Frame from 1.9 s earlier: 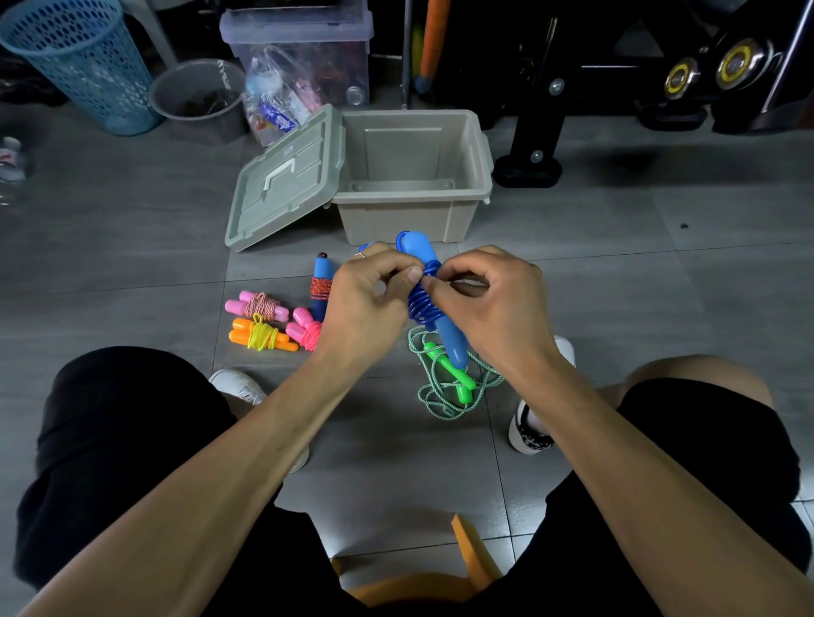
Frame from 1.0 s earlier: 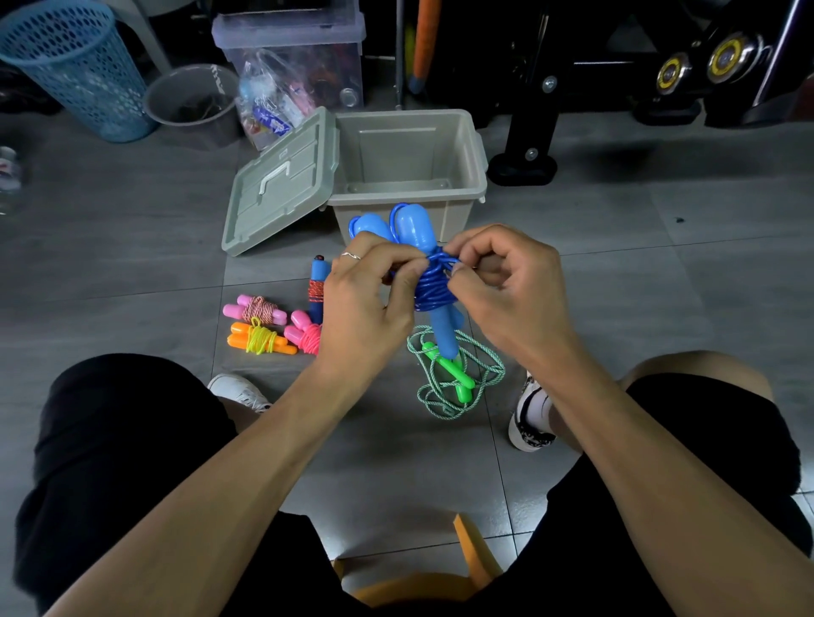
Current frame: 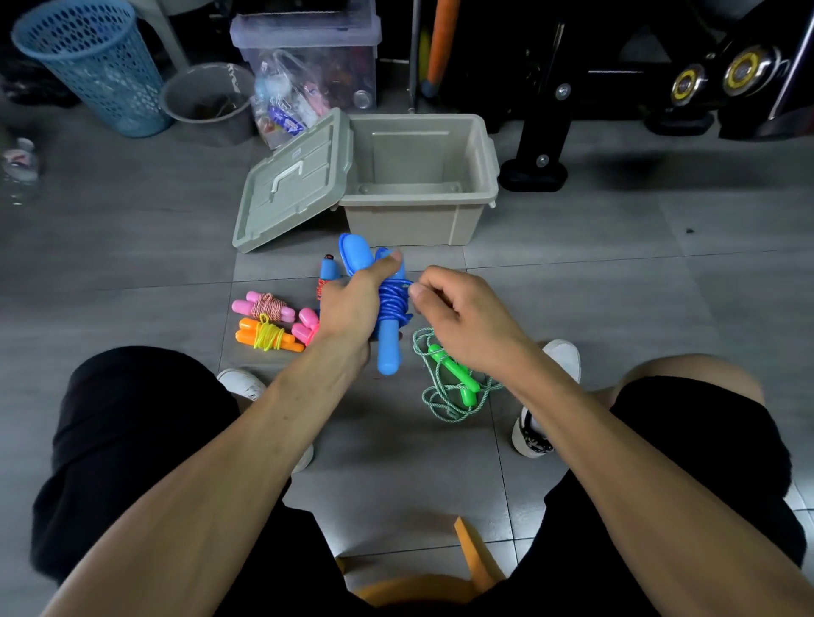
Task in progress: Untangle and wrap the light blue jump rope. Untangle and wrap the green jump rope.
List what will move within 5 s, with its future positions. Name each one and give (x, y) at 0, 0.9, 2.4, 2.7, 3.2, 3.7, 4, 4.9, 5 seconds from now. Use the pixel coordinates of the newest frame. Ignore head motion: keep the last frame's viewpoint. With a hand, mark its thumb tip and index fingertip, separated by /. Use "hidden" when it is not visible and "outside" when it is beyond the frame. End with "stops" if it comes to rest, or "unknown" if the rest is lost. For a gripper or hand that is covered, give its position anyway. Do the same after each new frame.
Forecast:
light blue jump rope: (392, 302) (379, 326) (370, 343) stops
green jump rope: (455, 375) (455, 375) (461, 364) (472, 361) (472, 364) (441, 369) (415, 335) (445, 330) (442, 327)
left hand: (402, 257)/(390, 281) (380, 307)/(373, 312) (467, 370)/(459, 379) (468, 364)/(464, 374) (443, 339)/(432, 342) (374, 309)/(368, 309) (352, 230)/(348, 263) (406, 258)/(412, 257) (377, 231)/(390, 235)
right hand: (417, 288)/(432, 313) (446, 318)/(442, 325) (529, 376)/(524, 380) (534, 377)/(528, 381) (479, 356)/(474, 339) (421, 315)/(429, 325) (445, 250)/(429, 276) (436, 264)/(428, 283) (442, 268)/(432, 288)

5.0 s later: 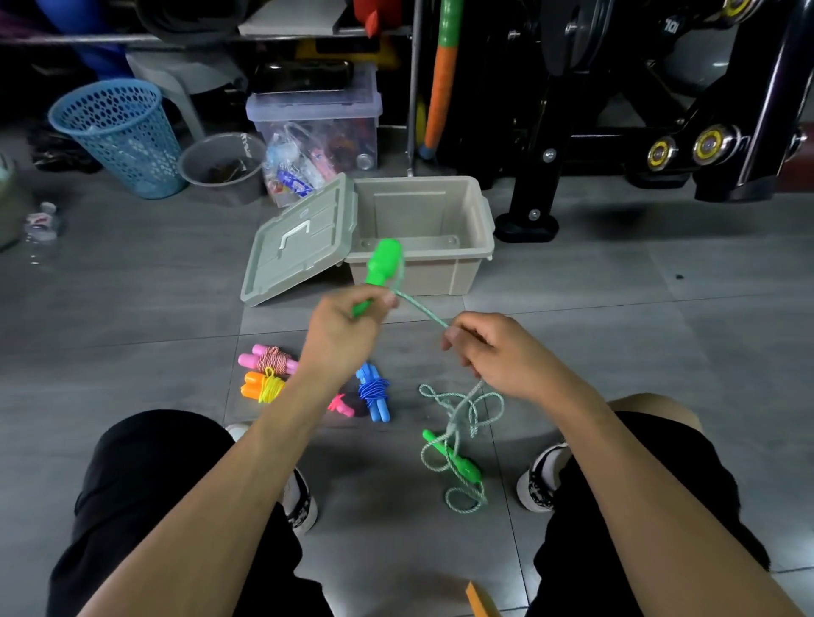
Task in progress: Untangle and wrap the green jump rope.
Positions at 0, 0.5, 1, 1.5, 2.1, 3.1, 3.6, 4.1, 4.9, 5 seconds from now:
green jump rope: (452, 388) (455, 388) (450, 372) (449, 386) (438, 352) (439, 372) (443, 386) (440, 379) (439, 369) (431, 374)
left hand: (388, 297)/(400, 301) (375, 338)/(388, 331) (391, 291)/(400, 293) (386, 353)/(390, 345) (366, 300)/(377, 306) (359, 332)/(372, 338) (420, 342)/(421, 351) (388, 357)/(391, 352) (368, 352)/(377, 357) (380, 355)/(398, 348)
right hand: (449, 330)/(440, 349) (462, 316)/(453, 325) (450, 338)/(441, 357) (458, 311)/(443, 321) (452, 348)/(446, 370) (447, 343)/(443, 363) (438, 342)/(431, 364) (457, 333)/(445, 352) (475, 327)/(465, 349) (465, 329)/(453, 347)

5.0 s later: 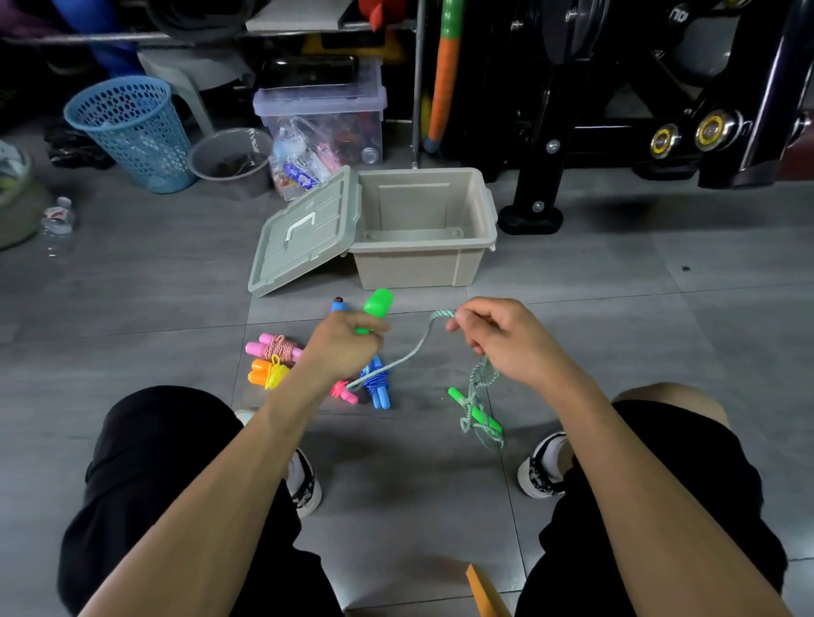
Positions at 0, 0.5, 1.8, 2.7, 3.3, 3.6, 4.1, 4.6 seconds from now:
green jump rope: (426, 356) (430, 343) (422, 372) (433, 340) (428, 370) (434, 363) (441, 378) (435, 352)
left hand: (377, 339)/(395, 332) (386, 287)/(392, 299) (407, 341)/(407, 340) (393, 299)/(401, 307) (414, 347)/(426, 344) (421, 319)/(429, 325) (418, 348)/(421, 334) (378, 296)/(391, 303)
right hand: (458, 311)/(446, 329) (452, 347)/(446, 364) (444, 338)/(439, 353) (465, 351)/(463, 361) (458, 344)/(454, 359) (459, 349)/(461, 364) (453, 344)/(451, 361) (475, 349)/(472, 367)

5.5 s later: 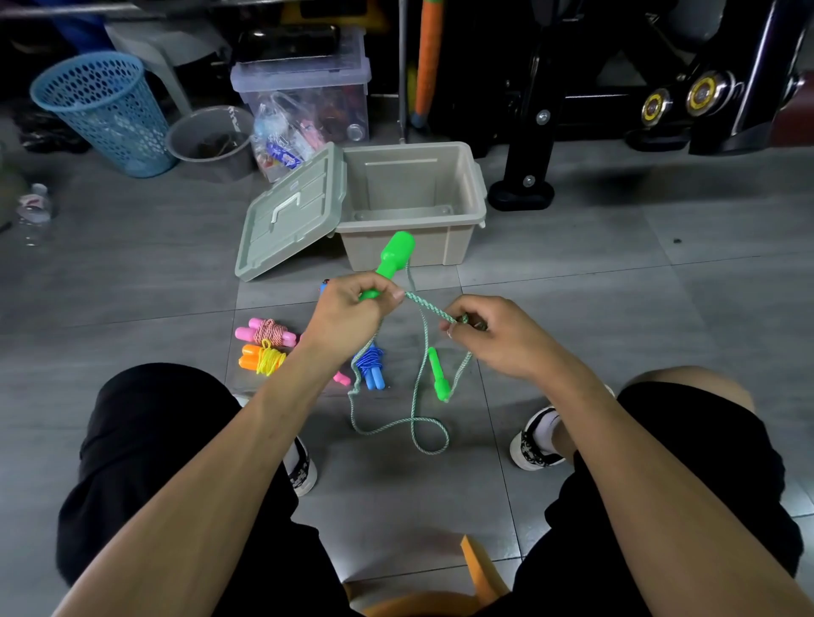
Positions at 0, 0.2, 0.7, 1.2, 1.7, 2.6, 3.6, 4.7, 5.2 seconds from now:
green jump rope: (421, 337) (422, 338) (441, 343) (437, 329) (431, 326) (413, 342) (420, 324) (429, 338) (417, 344)
left hand: (398, 292)/(399, 299) (390, 294)/(390, 304) (436, 321)/(423, 341) (394, 299)/(383, 318) (387, 304)/(379, 323) (395, 292)/(393, 313) (337, 297)/(337, 318) (418, 338)/(408, 352) (404, 302)/(409, 303)
right hand: (441, 325)/(442, 331) (441, 341)/(438, 326) (456, 316)/(451, 316) (464, 312)/(461, 295) (470, 298)/(473, 297) (423, 332)/(416, 325) (509, 262)/(527, 280) (470, 302)/(489, 322) (450, 336)/(446, 316)

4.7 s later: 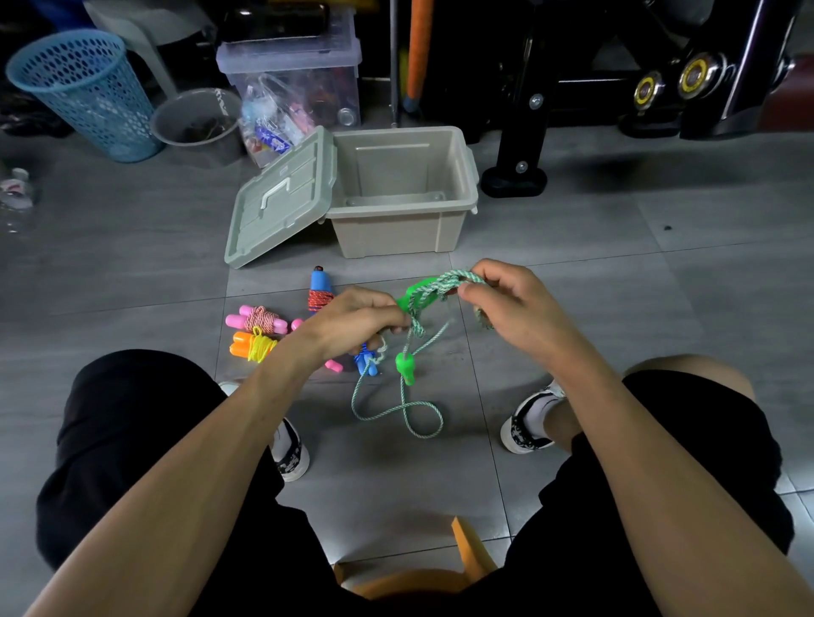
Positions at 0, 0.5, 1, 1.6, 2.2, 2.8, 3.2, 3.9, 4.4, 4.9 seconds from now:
green jump rope: (417, 322) (405, 328) (385, 310) (377, 323) (413, 335) (416, 311) (420, 323) (425, 307) (422, 329) (417, 313)
left hand: (407, 322)/(396, 336) (392, 286)/(397, 287) (327, 245)/(335, 250) (295, 265)/(301, 278) (410, 316)/(410, 315) (373, 266)/(382, 274) (388, 302)/(392, 308) (367, 261)/(377, 271) (420, 322)/(418, 306) (382, 277)/(386, 284)
right hand: (458, 285)/(477, 305) (439, 320)/(435, 300) (408, 312)/(410, 329) (451, 305)/(439, 319) (420, 317)/(423, 324) (437, 298)/(426, 290) (444, 300)/(437, 293) (446, 318)/(441, 316) (432, 311)/(428, 314) (443, 300)/(443, 310)

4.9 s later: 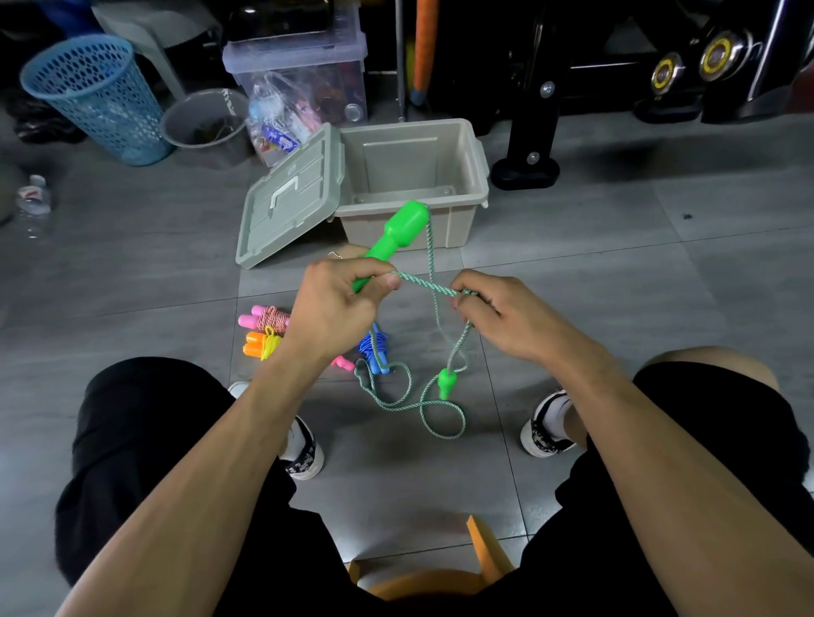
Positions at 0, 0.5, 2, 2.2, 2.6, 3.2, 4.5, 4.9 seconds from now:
green jump rope: (427, 312) (422, 320) (431, 330) (431, 335) (422, 334) (421, 324) (423, 317) (435, 319)
left hand: (391, 276)/(395, 283) (386, 295)/(392, 308) (416, 313)/(417, 334) (414, 318)/(414, 339) (407, 312)/(407, 331) (403, 305)/(406, 324) (406, 294)/(415, 301) (418, 303)/(412, 304)
right hand: (455, 299)/(454, 309) (450, 298)/(447, 293) (459, 285)/(456, 290) (454, 291)/(447, 289) (432, 318)/(432, 311) (434, 305)/(431, 295) (426, 310)/(423, 301) (442, 292)/(447, 309)

